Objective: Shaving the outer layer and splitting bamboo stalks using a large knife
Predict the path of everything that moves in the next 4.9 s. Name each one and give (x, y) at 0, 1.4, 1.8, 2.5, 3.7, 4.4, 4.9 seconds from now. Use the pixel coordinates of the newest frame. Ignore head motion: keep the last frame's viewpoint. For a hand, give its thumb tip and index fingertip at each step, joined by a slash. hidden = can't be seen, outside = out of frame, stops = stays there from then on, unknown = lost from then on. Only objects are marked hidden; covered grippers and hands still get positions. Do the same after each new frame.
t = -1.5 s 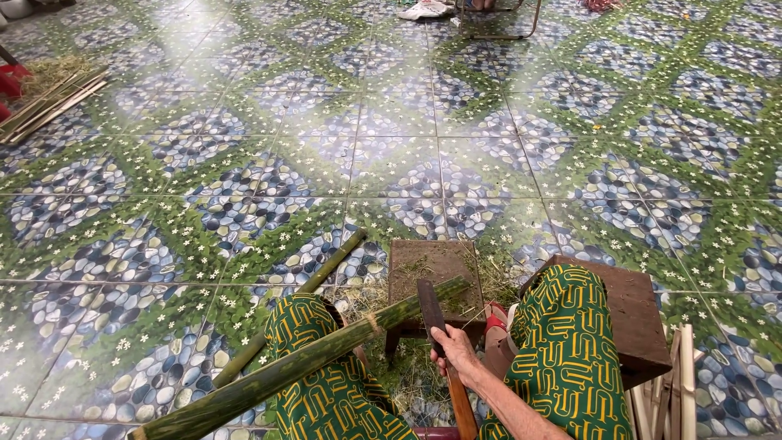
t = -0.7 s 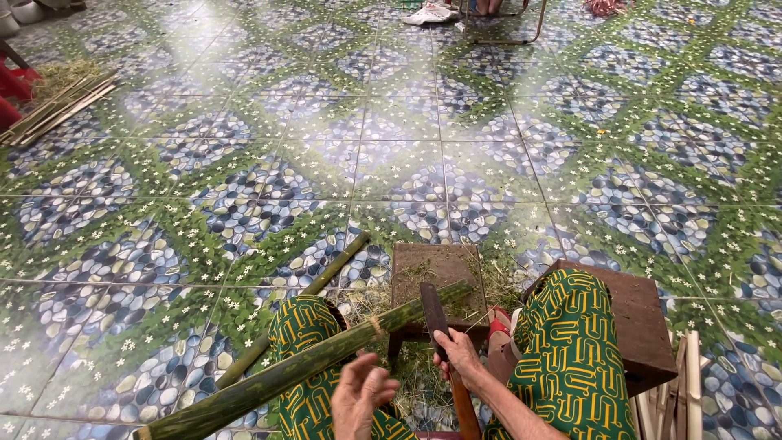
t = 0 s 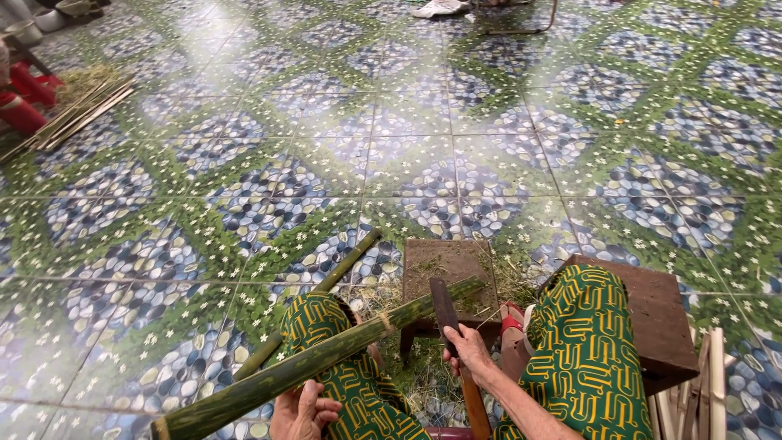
split green bamboo piece: (353, 340) (360, 335) (360, 331) (361, 331) (365, 331) stops
large knife with wooden handle: (457, 348) (462, 333) (455, 333) (455, 336) (444, 342) stops
left hand: (310, 380)/(304, 375) (359, 338)/(353, 322) (352, 336)/(348, 323) (351, 337)/(345, 329) (353, 335)/(349, 327) stops
right hand: (445, 328)/(443, 333) (450, 313)/(449, 318) (443, 314)/(443, 321) (439, 317)/(439, 324) (429, 322)/(431, 331) (429, 321)/(428, 328) (433, 321)/(434, 328)

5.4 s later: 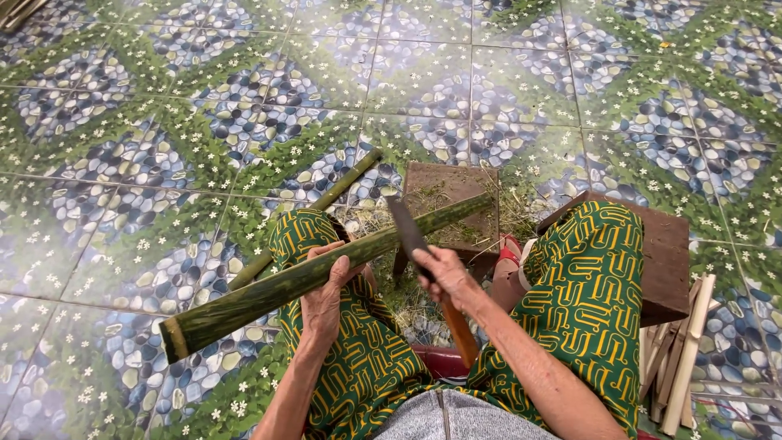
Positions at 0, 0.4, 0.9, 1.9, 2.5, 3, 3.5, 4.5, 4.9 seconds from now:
large knife with wooden handle: (429, 271) (434, 267) (443, 266) (447, 268) (431, 271) (448, 266) (433, 271) (431, 271) (443, 267)
right hand: (413, 252)/(415, 261) (419, 249)/(421, 261) (430, 245)/(432, 255) (433, 246)/(434, 255) (419, 251)/(421, 261) (433, 246)/(433, 255) (422, 252)/(423, 259) (416, 254)/(420, 264) (428, 246)/(431, 257)

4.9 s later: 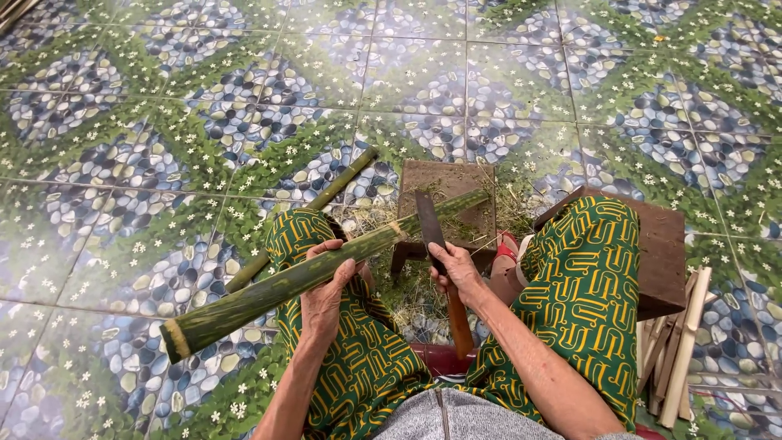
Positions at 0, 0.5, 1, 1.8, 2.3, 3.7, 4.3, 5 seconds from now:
split green bamboo piece: (354, 251) (351, 249) (354, 249) (367, 254) (374, 255) (363, 249) stops
left hand: (347, 259)/(336, 245) (350, 259)/(335, 242) (349, 259)/(334, 243) (366, 267)/(353, 252) (387, 269)/(373, 257) (341, 256)/(344, 239) stops

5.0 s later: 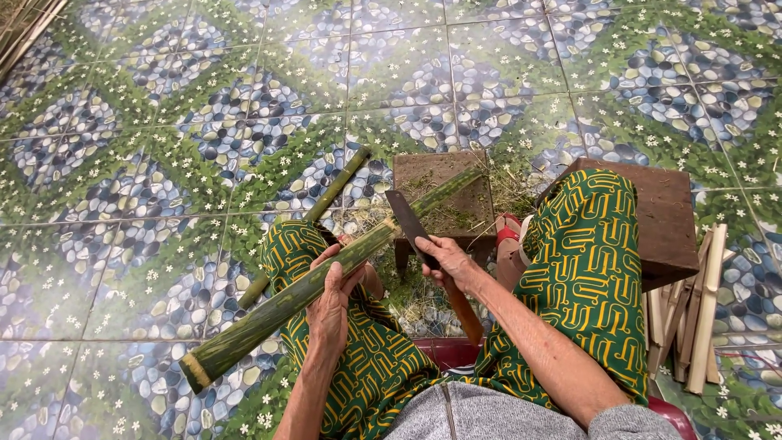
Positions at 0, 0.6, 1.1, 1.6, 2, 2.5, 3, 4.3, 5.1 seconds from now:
large knife with wooden handle: (431, 260) (443, 252) (437, 255) (454, 247) (453, 250) (439, 258) (443, 254) (432, 264) (433, 266)
left hand: (337, 266)/(338, 248) (337, 266)/(338, 249) (337, 266)/(339, 249) (345, 268)/(335, 249) (349, 269)/(342, 252) (351, 270)/(346, 253) (351, 270)/(344, 253) (355, 270)/(351, 253) (348, 270)/(336, 248)
right hand: (417, 238)/(419, 250) (428, 232)/(431, 247) (418, 239)/(423, 253) (437, 228)/(437, 238) (435, 230)/(433, 238) (423, 241)/(423, 249) (422, 234)/(425, 246) (417, 242)/(421, 251) (418, 253)/(415, 253)

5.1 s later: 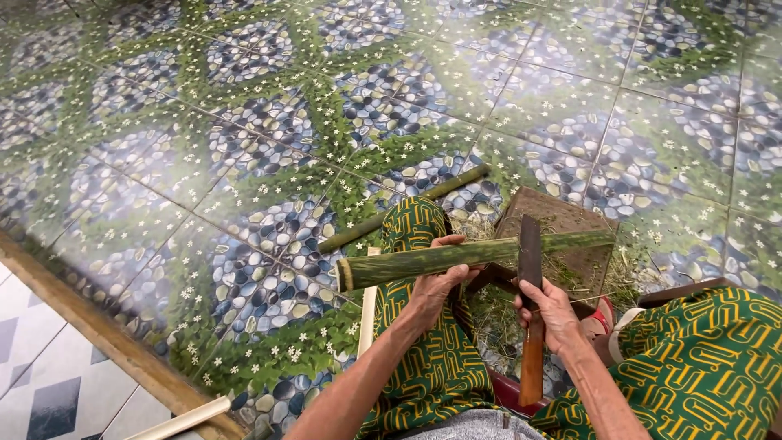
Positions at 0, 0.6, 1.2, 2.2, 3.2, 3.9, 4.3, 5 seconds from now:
large knife with wooden handle: (530, 302) (538, 300) (543, 286) (562, 297) (563, 298) (537, 301) (548, 303) (549, 302)
left hand: (468, 263)/(462, 239) (473, 264)/(466, 245) (475, 262)/(471, 242) (473, 260)/(466, 251) (481, 265)/(477, 262) (478, 261)/(473, 258) (479, 260)/(472, 257) (469, 258)/(464, 251)
right hand: (522, 283)/(518, 282) (531, 280)/(527, 280) (535, 274)/(529, 277) (558, 274)/(553, 279) (547, 270)/(547, 281) (524, 279)/(522, 288) (530, 278)/(528, 289) (547, 282)/(567, 276)

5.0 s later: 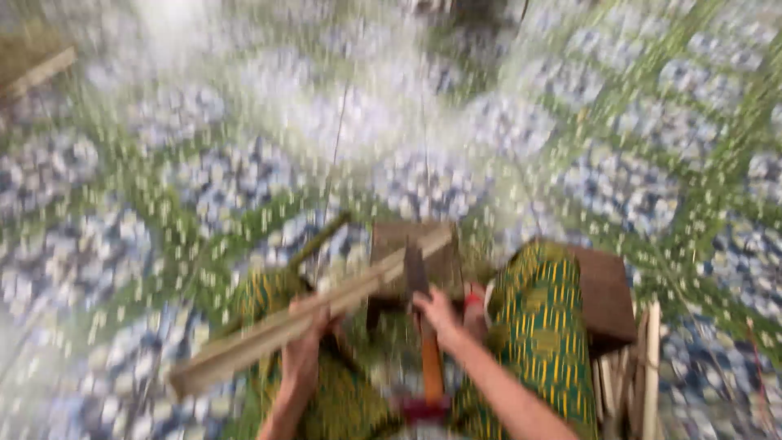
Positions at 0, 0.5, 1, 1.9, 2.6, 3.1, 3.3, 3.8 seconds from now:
split green bamboo piece: (342, 297) (312, 317) (327, 308) (328, 308) (357, 297) (349, 300) (336, 307) (337, 308)
large knife with wooden handle: (424, 315) (376, 367) outside (404, 385) (431, 329) (430, 322) (434, 323) (438, 316)
right hand: (414, 299)/(430, 287) (375, 405)/(361, 405) outside outside (421, 318)/(420, 307) (424, 307)/(421, 305) (425, 308)/(426, 308) (432, 303)/(431, 305)

